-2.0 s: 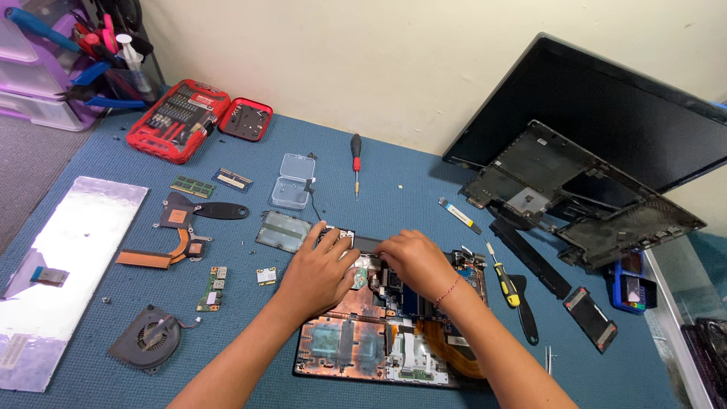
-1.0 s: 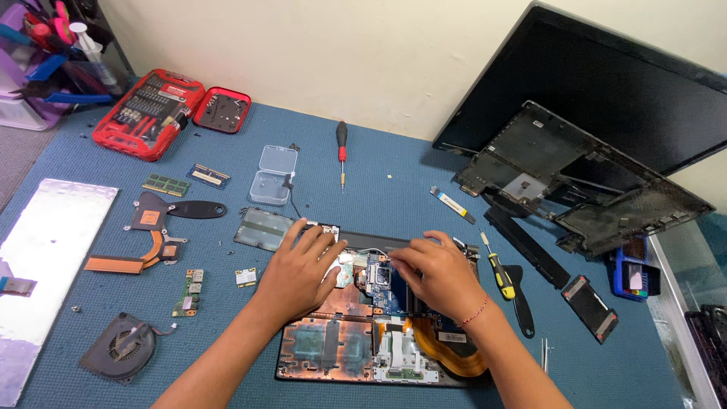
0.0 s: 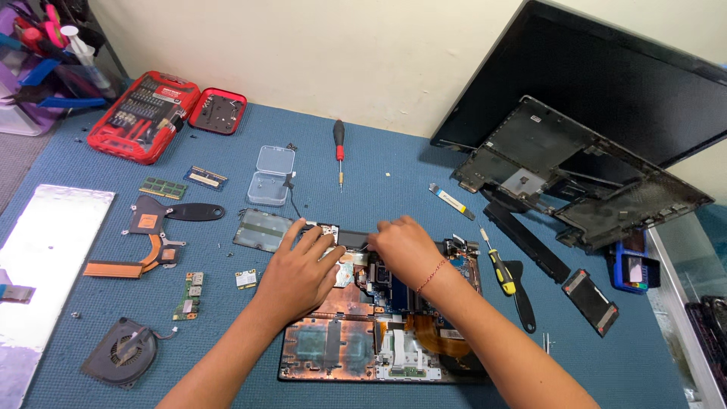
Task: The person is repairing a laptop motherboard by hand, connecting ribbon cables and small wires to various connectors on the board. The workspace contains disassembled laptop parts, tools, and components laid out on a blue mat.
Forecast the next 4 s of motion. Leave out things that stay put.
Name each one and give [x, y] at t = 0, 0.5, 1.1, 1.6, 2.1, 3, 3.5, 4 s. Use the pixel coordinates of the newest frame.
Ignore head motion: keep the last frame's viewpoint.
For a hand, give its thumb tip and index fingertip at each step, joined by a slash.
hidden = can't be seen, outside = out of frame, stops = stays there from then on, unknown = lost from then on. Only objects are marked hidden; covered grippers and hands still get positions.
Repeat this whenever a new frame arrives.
thin white antenna wire: [363, 248] [352, 249] [350, 248] stops
black cable with flat connector: [294, 203] [294, 203] [294, 203] [294, 203] [282, 209] [273, 216] stops
right hand: [377, 247]/[374, 245] [362, 250]/[360, 247] [360, 249]/[362, 248] [358, 245]/[358, 244] [360, 248]/[355, 245] [357, 251]/[356, 250] [352, 247]/[354, 247] [357, 251]/[352, 252]

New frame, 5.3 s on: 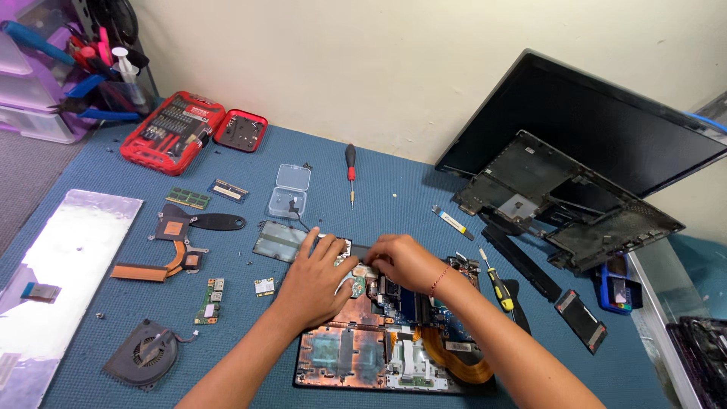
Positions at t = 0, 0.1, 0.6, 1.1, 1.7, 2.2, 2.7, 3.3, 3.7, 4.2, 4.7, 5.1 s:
thin white antenna wire: [365, 262] [366, 263] [368, 264] [375, 263] [380, 265] [381, 250] [383, 253] [380, 255] [378, 257] [375, 268] [381, 263] [381, 263]
left hand: [349, 282]/[354, 263] [349, 283]/[354, 264] [353, 283]/[355, 265] [355, 284]/[357, 266] [359, 283]/[360, 264] [377, 286]/[374, 267] [374, 280]/[373, 268] [361, 275]/[363, 266] [364, 264]/[356, 262] [360, 263]/[352, 262] [367, 300]/[365, 295] [366, 298]/[366, 291]
right hand: [375, 264]/[367, 263] [380, 267]/[371, 264] [384, 261]/[372, 264] [394, 272]/[384, 265] [394, 265]/[390, 268] [390, 262]/[387, 262] [391, 274]/[387, 270] [395, 275]/[390, 271] [394, 282]/[389, 279] [392, 298]/[384, 290] [396, 308]/[392, 296] [381, 306]/[380, 286]

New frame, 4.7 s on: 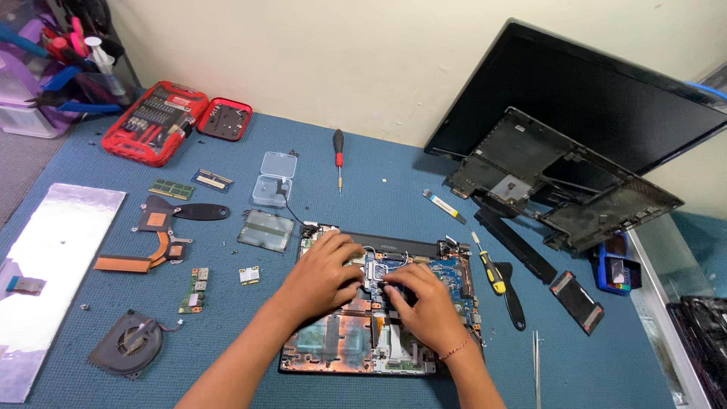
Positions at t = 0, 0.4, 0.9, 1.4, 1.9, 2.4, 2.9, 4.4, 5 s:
thin white antenna wire: [369, 249] [369, 249] [369, 249] [369, 249] [369, 249] [380, 250] [367, 250] [343, 243] [341, 246]
left hand: [357, 283]/[355, 278] [356, 280]/[356, 274] [355, 278]/[358, 268] [361, 289]/[362, 268] [358, 265]/[360, 239] [359, 262]/[361, 248] [357, 261]/[358, 241] [340, 254]/[334, 244] [338, 257]/[334, 244]
right hand: [386, 289]/[383, 278] [372, 288]/[370, 268] [378, 298]/[376, 278] [408, 299]/[408, 275] [396, 264]/[392, 255] [409, 263]/[392, 259] [380, 250]/[382, 249] [354, 245]/[354, 243] [350, 245]/[354, 245]

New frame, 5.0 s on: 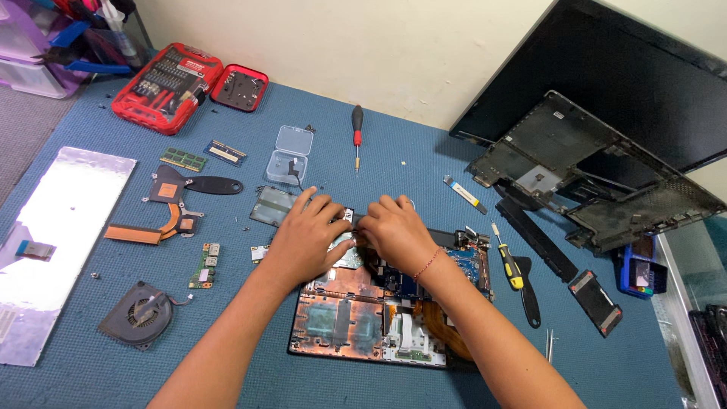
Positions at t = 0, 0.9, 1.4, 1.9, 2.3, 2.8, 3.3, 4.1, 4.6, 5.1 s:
thin white antenna wire: [354, 231] [375, 233] [364, 232] [364, 233] [364, 233] [363, 231] [362, 230] [363, 233] stops
left hand: [351, 242]/[347, 229] [355, 249]/[355, 233] [354, 251]/[354, 234] [355, 251]/[354, 235] [357, 253]/[356, 232] [357, 254]/[356, 232] stops
right hand: [363, 231]/[367, 230] [393, 230]/[391, 231] [376, 231]/[371, 230] [375, 233]/[377, 233] [377, 236]/[377, 238] [373, 229]/[371, 231] [370, 228]/[369, 231] [367, 229]/[371, 230] [372, 230]/[370, 231] [381, 231]/[374, 231]

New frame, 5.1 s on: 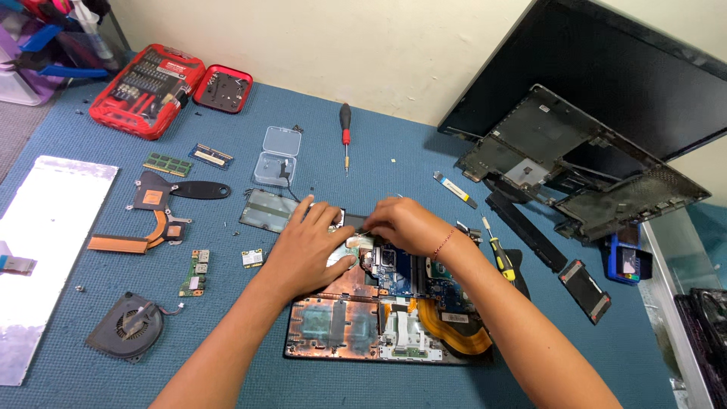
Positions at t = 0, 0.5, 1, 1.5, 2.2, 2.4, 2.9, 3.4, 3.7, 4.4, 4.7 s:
thin white antenna wire: [361, 232] [366, 231] [373, 235] [380, 237] [381, 237] [383, 238] [386, 239] [379, 237] [350, 232] [346, 231] [336, 224]
left hand: [353, 258]/[350, 233] [352, 260]/[350, 234] [351, 260]/[350, 234] [352, 260]/[350, 234] [356, 253]/[351, 233] [363, 253]/[350, 232] [365, 251]/[354, 228] [356, 247]/[348, 223] [342, 244]/[334, 220] [332, 237]/[326, 217] [330, 238]/[325, 218]
right hand: [374, 230]/[366, 230] [379, 226]/[372, 227] [387, 238]/[382, 238] [387, 247]/[394, 243] [393, 242]/[395, 242] [395, 246]/[396, 247] [399, 251]/[396, 249] [388, 242]/[392, 244] [361, 240]/[357, 236] [361, 243]/[354, 238] [351, 240]/[341, 231]

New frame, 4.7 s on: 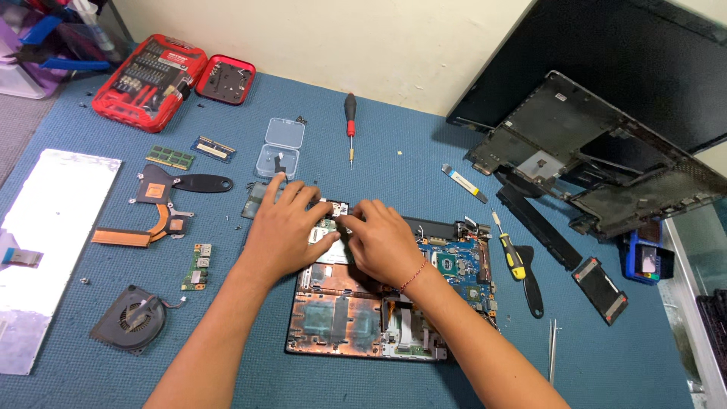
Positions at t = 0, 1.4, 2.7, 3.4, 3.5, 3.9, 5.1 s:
left hand: [333, 233]/[328, 212] [332, 233]/[326, 199] [320, 221]/[324, 211] [327, 216]/[326, 210] [327, 215]/[325, 210] [322, 212]/[327, 209] [314, 221]/[325, 215]
right hand: [355, 235]/[344, 226] [350, 233]/[338, 218] [349, 219]/[335, 218] stops

